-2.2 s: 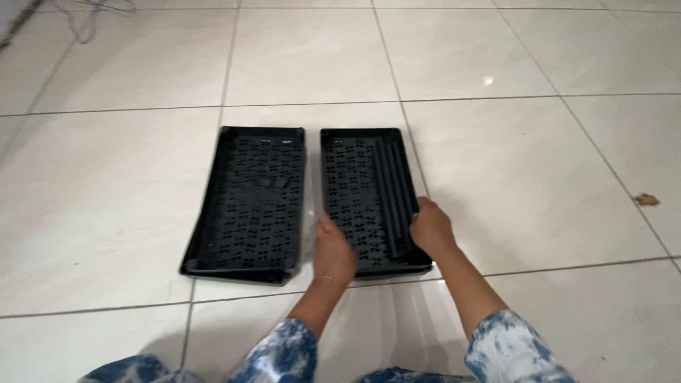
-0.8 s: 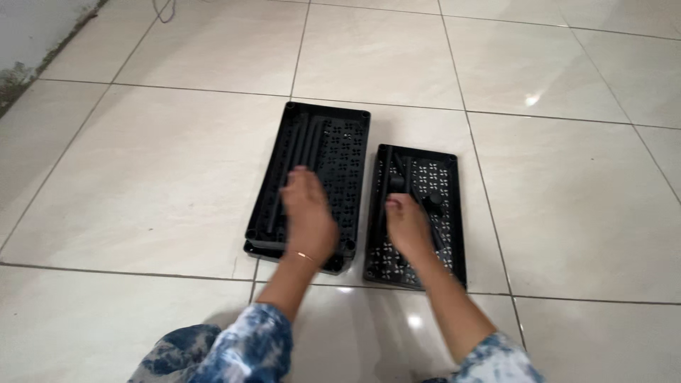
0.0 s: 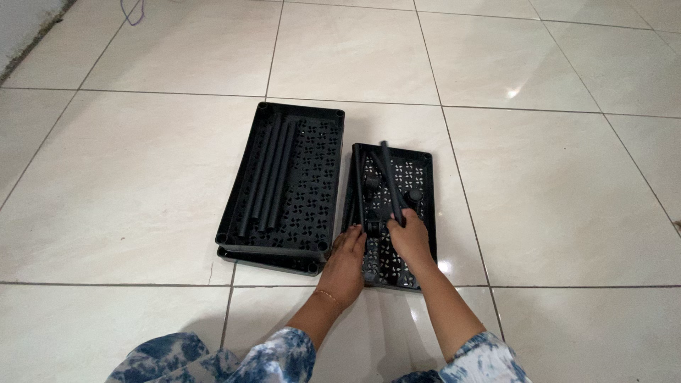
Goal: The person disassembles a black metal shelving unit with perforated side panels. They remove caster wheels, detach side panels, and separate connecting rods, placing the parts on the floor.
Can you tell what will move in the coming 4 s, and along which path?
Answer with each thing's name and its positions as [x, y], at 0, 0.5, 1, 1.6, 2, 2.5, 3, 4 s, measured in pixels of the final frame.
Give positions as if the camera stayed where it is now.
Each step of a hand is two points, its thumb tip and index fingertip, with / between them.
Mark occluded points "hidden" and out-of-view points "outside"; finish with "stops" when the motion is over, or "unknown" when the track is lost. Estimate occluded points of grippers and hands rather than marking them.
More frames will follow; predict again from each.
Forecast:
black perforated shelf tray: [392, 215] [388, 214] [388, 213] [385, 211] [385, 211] [385, 211] [385, 211] [383, 202]
black tube rod: [381, 170] [381, 170] [381, 170] [381, 170] [381, 170] [417, 159] [464, 156] [498, 159]
black tube rod: hidden hidden hidden [469, 184] [456, 200] stops
black tube rod: hidden hidden hidden [461, 183] [448, 198] stops
black tube rod: [392, 186] [368, 199] [376, 200] [457, 179] [632, 205] stops
bunch of black caster wheels: [387, 202] [387, 202] [387, 202] [387, 202] [387, 202] [393, 200] [439, 192] [468, 217]
left hand: [352, 266]/[360, 234] [368, 263]/[355, 226] [363, 266]/[349, 222] [402, 238]/[381, 203] [383, 273]/[374, 211] [379, 235]/[380, 184] [418, 229]/[422, 182] [423, 251]/[405, 223]
right hand: [390, 223]/[395, 217] [365, 227]/[387, 221] [360, 228]/[364, 233] [438, 217]/[443, 218] [428, 206]/[444, 200] [388, 236]/[389, 187] [434, 218]/[433, 179] [453, 198]/[449, 192]

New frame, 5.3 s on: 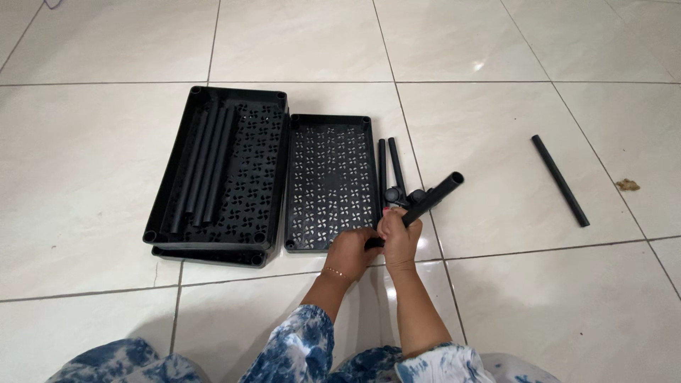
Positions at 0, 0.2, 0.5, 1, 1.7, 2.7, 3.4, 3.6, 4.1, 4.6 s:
black perforated shelf tray: [332, 183] [332, 183] [330, 183] [333, 182] [333, 180] [345, 173] [348, 175] [346, 175] [350, 174] [354, 169]
black tube rod: [419, 209] [403, 210] [401, 212] [403, 207] [426, 185] stops
black tube rod: [382, 181] [382, 181] [382, 181] [382, 181] [381, 188] [449, 83] [333, 216] [322, 216] [302, 212] [321, 202]
left hand: [380, 252]/[378, 238] [378, 251]/[377, 241] [373, 250]/[375, 241] [345, 252]/[345, 246] [313, 252]/[312, 235] [330, 251]/[327, 233] [332, 251]/[328, 234] [330, 252]/[329, 233] [325, 245]/[331, 228] [314, 230]/[322, 209]
right hand: [387, 210]/[394, 232] [379, 213]/[388, 235] [377, 217]/[385, 239] [374, 220]/[378, 229] [390, 213]/[394, 207] [400, 175]/[408, 157] [348, 191]/[350, 223] [341, 195]/[344, 226] [320, 207]/[328, 231] [322, 211]/[332, 231]

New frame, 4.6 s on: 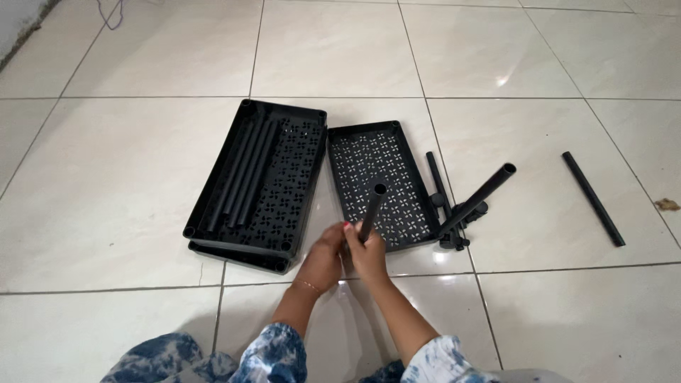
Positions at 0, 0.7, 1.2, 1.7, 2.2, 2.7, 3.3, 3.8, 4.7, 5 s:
black perforated tray holding rods: [259, 176] [235, 177] [225, 186] stops
black perforated shelf tray: [381, 185] [377, 187] [363, 198] [352, 224] [349, 228] [353, 201] [350, 201] [352, 202] [361, 202] [361, 202]
stack of black perforated trays: [240, 259] [210, 257] [202, 269] stops
black tube rod: [369, 216] [398, 225] [467, 206] [399, 94] stops
black tube rod: [441, 191] [441, 191] [441, 191] [461, 202] [474, 176] [523, 201] [458, 229] [437, 233] [449, 234] [449, 234]
left hand: [339, 243]/[346, 223] [321, 232]/[298, 198] [353, 243]/[358, 231] [381, 266]/[359, 278] [407, 296]/[388, 255] [399, 280]/[393, 257] [399, 271]/[391, 257] [391, 267]/[389, 259] [458, 261]/[457, 242] [549, 218]/[542, 207]
right hand: [347, 225]/[356, 244] [367, 259]/[366, 236] [422, 250]/[421, 223] [444, 230]/[455, 223] [439, 219]/[448, 213] [437, 203]/[440, 224] [412, 220]/[416, 247] [397, 230]/[399, 252] [462, 235]/[458, 216] [566, 213]/[558, 208]

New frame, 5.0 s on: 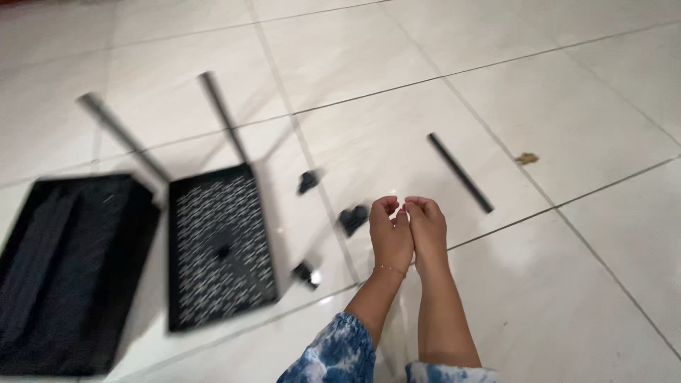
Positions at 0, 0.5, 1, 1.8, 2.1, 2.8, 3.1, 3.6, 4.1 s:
black perforated shelf tray: [220, 245] [220, 245] [220, 245] [220, 245] [220, 245] [240, 237] stops
black tube rod: [460, 172] [441, 193] [425, 196] [360, 143] [252, 142] [274, 234] [296, 253] [263, 268] [255, 276]
left hand: [400, 212]/[395, 203] [442, 215]/[431, 204] [434, 213]/[428, 199] [348, 179]/[362, 167] [232, 219]/[241, 194] [215, 316]/[213, 301] [230, 327]/[226, 304] [217, 334]/[213, 307] [217, 336]/[211, 312]
right hand: [411, 205]/[407, 200] [469, 210]/[470, 198] [454, 221]/[454, 212] [355, 197]/[355, 184] [241, 230]/[240, 217] [241, 266]/[252, 266] [240, 271]/[242, 295] [200, 284]/[213, 308] [192, 298]/[209, 317]

